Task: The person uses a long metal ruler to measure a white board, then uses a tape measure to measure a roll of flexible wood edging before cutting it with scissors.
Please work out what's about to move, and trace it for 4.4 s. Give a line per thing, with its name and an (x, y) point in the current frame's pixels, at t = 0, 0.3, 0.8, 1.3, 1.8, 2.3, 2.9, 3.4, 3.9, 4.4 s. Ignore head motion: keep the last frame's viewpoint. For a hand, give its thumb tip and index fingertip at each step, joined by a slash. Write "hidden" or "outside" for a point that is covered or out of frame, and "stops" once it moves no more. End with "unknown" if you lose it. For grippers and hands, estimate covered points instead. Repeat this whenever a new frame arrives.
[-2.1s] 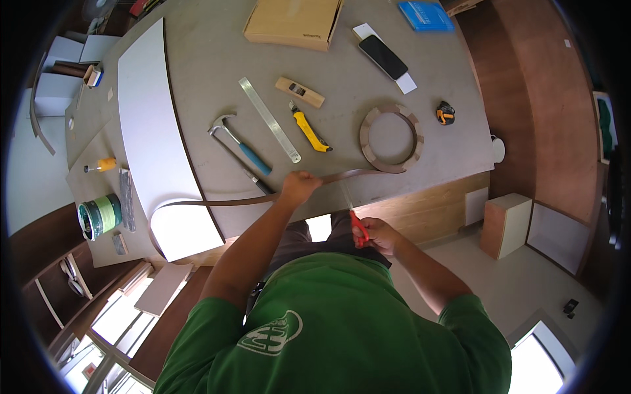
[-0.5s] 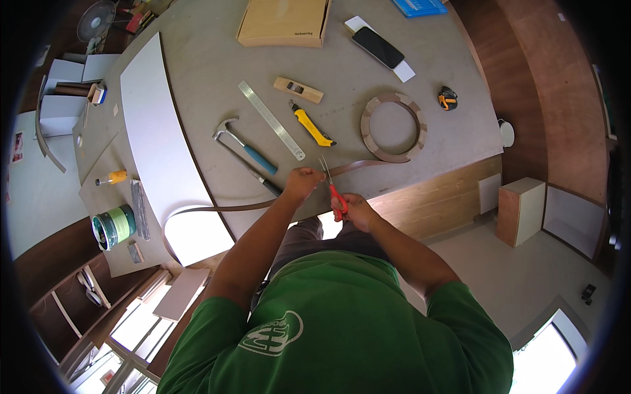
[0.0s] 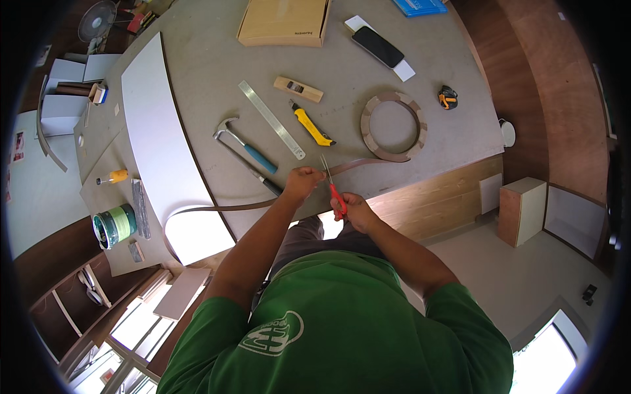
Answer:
red-handled scissors: (333, 190) (334, 190) (337, 183) (327, 175) stops
long strip of brown wood edging: (209, 209) (209, 208) (200, 217) (178, 238) (321, 205) (363, 107) (273, 204) (246, 262) (248, 198) (371, 177)
left hand: (324, 175)/(322, 178) (324, 174)/(323, 177) (316, 199)/(309, 198) (275, 230)/(276, 221) (174, 275)/(169, 274) (265, 256)/(274, 254) (131, 154)/(138, 154) (119, 224)/(119, 209) (252, 227)/(255, 211) (373, 173)/(379, 168)
right hand: (331, 200)/(333, 204) (331, 201)/(334, 206) (347, 200)/(352, 183) (287, 224)/(287, 215) (494, 169)/(494, 175) (467, 279)/(466, 275) (432, 257)/(432, 260) (371, 152)/(373, 141) (365, 140)/(365, 138) (393, 145)/(385, 149)

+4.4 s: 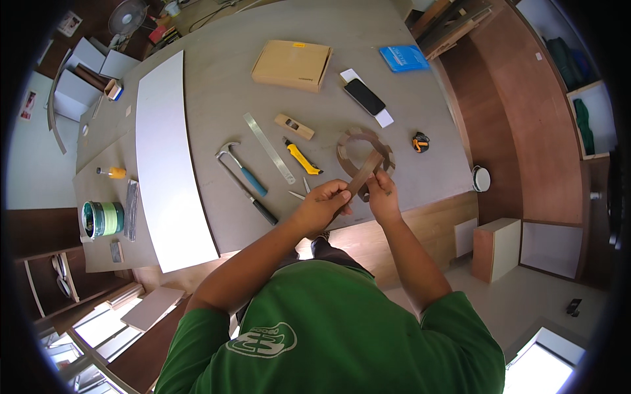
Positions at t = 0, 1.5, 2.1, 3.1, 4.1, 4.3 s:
roll of brown wood edging: (365, 155) (364, 155) (357, 148) (382, 167) (397, 165) (406, 156)
long strip of brown wood edging: (347, 195) (339, 213) (332, 180) (247, 251) (189, 257) (173, 258)
left hand: (348, 192)/(354, 189) (347, 191)/(347, 188) (338, 183)/(338, 189) (140, 223)/(147, 231) unknown
right hand: (367, 174)/(361, 177) (344, 178)/(338, 173) (330, 168)/(337, 166) (437, 150)/(411, 142) (394, 175)/(398, 164) (378, 164)/(390, 151)

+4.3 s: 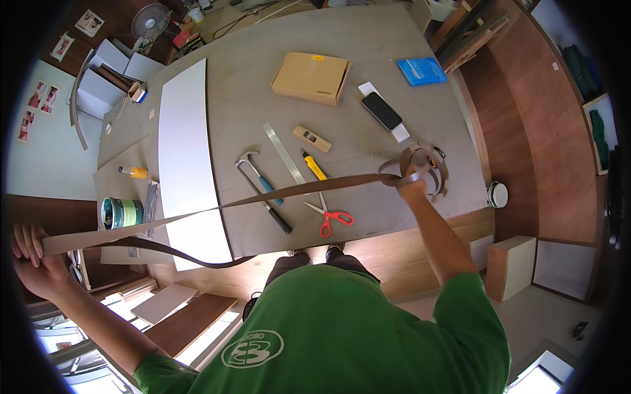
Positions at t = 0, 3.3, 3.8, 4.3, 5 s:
roll of brown wood edging: (422, 171) (398, 174) stops
long strip of brown wood edging: (187, 257) hidden hidden (293, 220) (297, 220)
right hand: (393, 178)/(406, 166) (393, 163)/(392, 156) (421, 170)/(422, 173) (451, 143)/(450, 141) (397, 155)/(409, 149)

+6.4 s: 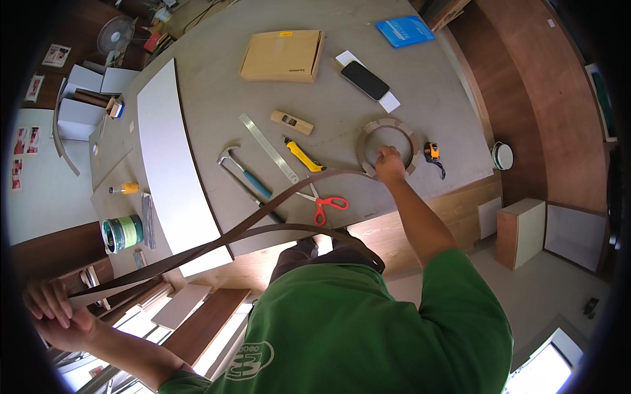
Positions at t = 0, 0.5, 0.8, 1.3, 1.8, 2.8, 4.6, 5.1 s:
long strip of brown wood edging: (276, 228) (271, 217) (213, 285) (167, 260) (184, 243) (173, 297) (185, 281) (215, 235)
right hand: (380, 157)/(380, 150) (365, 171)/(361, 165) (318, 169)/(312, 165) (134, 252)/(138, 251) (155, 219)/(169, 238) (155, 319)/(144, 312) (347, 253)/(339, 239) (364, 199)/(373, 203)

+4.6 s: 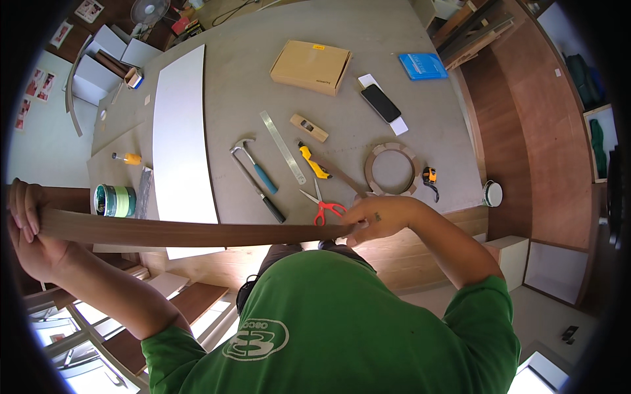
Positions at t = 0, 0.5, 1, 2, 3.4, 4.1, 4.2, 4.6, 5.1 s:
long strip of brown wood edging: (207, 235) (230, 208) (230, 213) (237, 213) (185, 240) (194, 250) (196, 250) (197, 247) (202, 247)
right hand: (352, 245)/(345, 234) (370, 202)/(376, 209) (365, 198)/(370, 203) (374, 216)/(372, 194) (370, 202)/(373, 198) (375, 202)/(375, 200) (373, 202)/(376, 202) (376, 198)/(379, 195) (383, 201)/(383, 198)

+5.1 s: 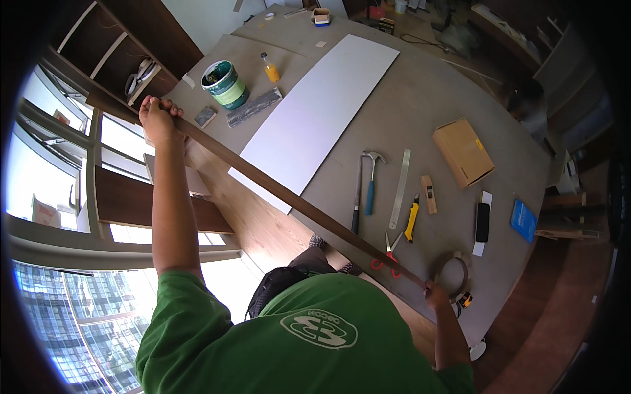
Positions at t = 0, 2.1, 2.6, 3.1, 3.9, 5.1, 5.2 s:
long strip of brown wood edging: (299, 204) (329, 199) (322, 199) (305, 199) (319, 179) (308, 194) (312, 190)
left hand: (156, 96)/(153, 94) (143, 49)/(141, 52) (139, 55)/(141, 56) unknown
right hand: (424, 289)/(426, 287) (434, 282)/(434, 280) (431, 278)/(434, 277) (431, 273)/(430, 276) (431, 277)/(429, 276) (419, 268)/(422, 263) (398, 276)/(405, 271)

